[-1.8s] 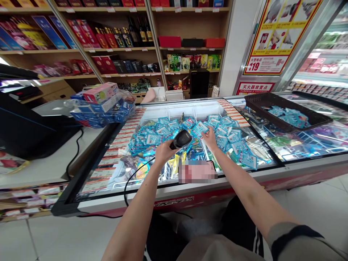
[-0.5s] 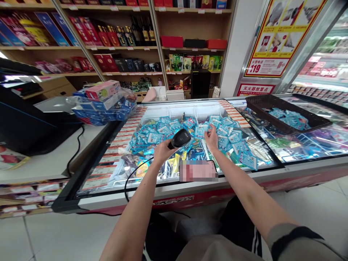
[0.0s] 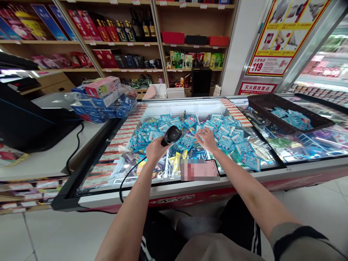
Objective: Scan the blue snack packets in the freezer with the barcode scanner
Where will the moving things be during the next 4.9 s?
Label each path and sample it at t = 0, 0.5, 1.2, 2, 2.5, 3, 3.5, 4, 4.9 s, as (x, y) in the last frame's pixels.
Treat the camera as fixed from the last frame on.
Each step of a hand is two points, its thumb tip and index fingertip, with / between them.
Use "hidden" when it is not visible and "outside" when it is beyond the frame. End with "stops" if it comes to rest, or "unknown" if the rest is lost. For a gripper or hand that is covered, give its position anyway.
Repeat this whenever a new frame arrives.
black barcode scanner: (172, 135) (174, 136) (180, 136) (181, 137) (181, 137) (181, 137) (177, 140) (172, 143) (174, 145)
blue snack packet: (188, 140) (188, 140) (200, 129) (199, 130) (199, 130) (200, 130) (203, 128) hidden hidden
left hand: (173, 143)/(167, 141) (174, 145)/(169, 140) (179, 144)/(174, 141) (180, 145)/(175, 143) (180, 145)/(175, 143) (179, 146)/(175, 142) (173, 147)/(171, 141) (165, 151)/(166, 144) (167, 154)/(168, 146)
right hand: (197, 137)/(196, 135) (191, 145)/(194, 134) (201, 133)/(206, 126) (200, 134)/(203, 130) (200, 134)/(204, 132) (200, 134)/(204, 127) (205, 133)/(203, 129) (200, 134)/(203, 128) (197, 135)/(195, 132)

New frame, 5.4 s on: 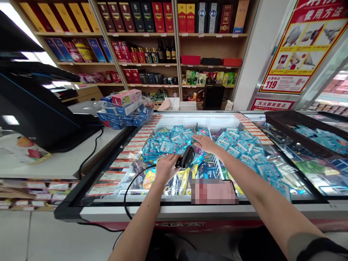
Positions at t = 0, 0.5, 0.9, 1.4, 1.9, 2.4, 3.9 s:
black barcode scanner: (186, 157) (187, 158) (192, 151) (195, 142) (195, 145) (196, 144) (173, 133)
blue snack packet: hidden (199, 141) (206, 141) (211, 136) (211, 136) (211, 136) hidden
left hand: (178, 166)/(181, 157) (179, 166)/(181, 158) (186, 160)/(185, 153) (192, 149)/(189, 146) (191, 151)/(189, 147) (190, 151)/(189, 146) (173, 141)/(168, 140)
right hand: (196, 144)/(192, 138) (198, 146)/(206, 142) (207, 146)/(211, 139) (218, 139)/(217, 135) (218, 139)/(218, 135) (218, 139)/(217, 136) (191, 151)/(187, 143)

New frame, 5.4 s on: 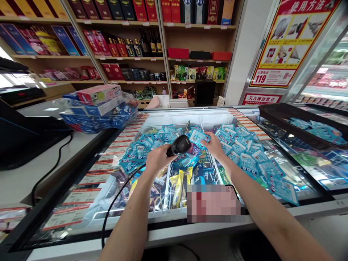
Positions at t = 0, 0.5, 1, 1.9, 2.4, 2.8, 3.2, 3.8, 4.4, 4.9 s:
black barcode scanner: (181, 145) (181, 145) (175, 143) (142, 141) (132, 142) (145, 144) (170, 142) (167, 138) (188, 136) (193, 140)
blue snack packet: hidden hidden hidden hidden hidden hidden hidden (193, 141) (213, 135) (211, 135)
left hand: (177, 154)/(173, 150) (177, 155)/(173, 152) (173, 152)/(168, 149) (143, 151)/(136, 148) (135, 151)/(128, 149) (147, 153)/(139, 151) (167, 152)/(162, 148) (166, 148)/(161, 144) (184, 146)/(181, 141) (189, 150)/(185, 146)
right hand: (202, 141)/(204, 134) (202, 140)/(204, 133) (200, 147)/(198, 140) (184, 145)/(184, 136) (160, 141)/(164, 131) (164, 145)/(165, 137) (185, 142)/(185, 135) (194, 145)/(195, 135) (214, 138)/(217, 130) (215, 138)/(217, 135)

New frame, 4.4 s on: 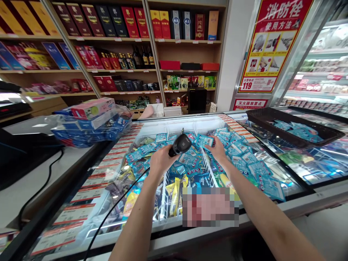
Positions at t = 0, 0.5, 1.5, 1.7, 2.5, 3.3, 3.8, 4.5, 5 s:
black barcode scanner: (181, 144) (186, 148) (186, 148) (180, 147) (175, 148) (175, 148) (179, 150) (181, 151) (181, 152)
blue snack packet: (205, 141) (203, 141) (206, 140) (214, 137) hidden hidden hidden hidden hidden
blue snack packet: hidden hidden hidden hidden (191, 152) (191, 152) (200, 142) stops
left hand: (178, 154)/(174, 150) (183, 158)/(179, 154) (182, 158)/(179, 153) (178, 156)/(174, 151) (173, 157)/(169, 153) (172, 157)/(168, 153) (174, 159)/(172, 155) (176, 161)/(174, 155) (176, 161)/(174, 156)
right hand: (206, 144)/(209, 137) (207, 144)/(209, 141) (211, 142)/(214, 135) (220, 139)/(219, 135) (207, 145)/(208, 141) (195, 156)/(198, 150) (206, 145)/(206, 143) stops

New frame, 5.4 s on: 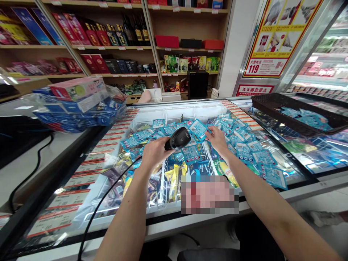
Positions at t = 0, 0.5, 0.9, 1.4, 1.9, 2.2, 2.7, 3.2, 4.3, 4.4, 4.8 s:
blue snack packet: (199, 130) (200, 129) (221, 121) (225, 120) hidden hidden hidden hidden hidden hidden hidden
blue snack packet: hidden hidden hidden hidden hidden (192, 140) (196, 136) (204, 121) (203, 123) (206, 121) (225, 119)
right hand: (206, 132)/(206, 130) (207, 131)/(207, 128) (223, 123)/(224, 121) (219, 125)/(223, 120) (195, 146)/(194, 145) (196, 143)/(194, 136) (195, 143)/(199, 129) (209, 128)/(210, 128) (208, 129)/(210, 128) (211, 127)/(215, 122) (223, 123)/(227, 120)

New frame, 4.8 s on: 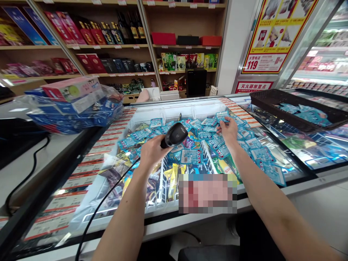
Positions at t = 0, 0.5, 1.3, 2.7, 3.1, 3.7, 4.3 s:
black barcode scanner: (176, 135) (174, 134) (172, 133) (177, 137) (176, 136) (168, 132) (168, 132)
blue snack packet: (190, 157) (190, 157) (190, 151) (198, 127) (200, 126) (222, 117) (222, 119)
left hand: (172, 146)/(168, 139) (170, 145)/(166, 140) (170, 144)/(165, 139) (173, 148)/(170, 140) (171, 146)/(168, 140) (167, 142)/(161, 139) (167, 143)/(161, 139)
right hand: (221, 120)/(224, 117) (223, 122)/(226, 119) (197, 155)/(197, 145) (204, 130)/(207, 126) (206, 128)/(209, 124) (224, 120)/(228, 116) (218, 124)/(220, 121)

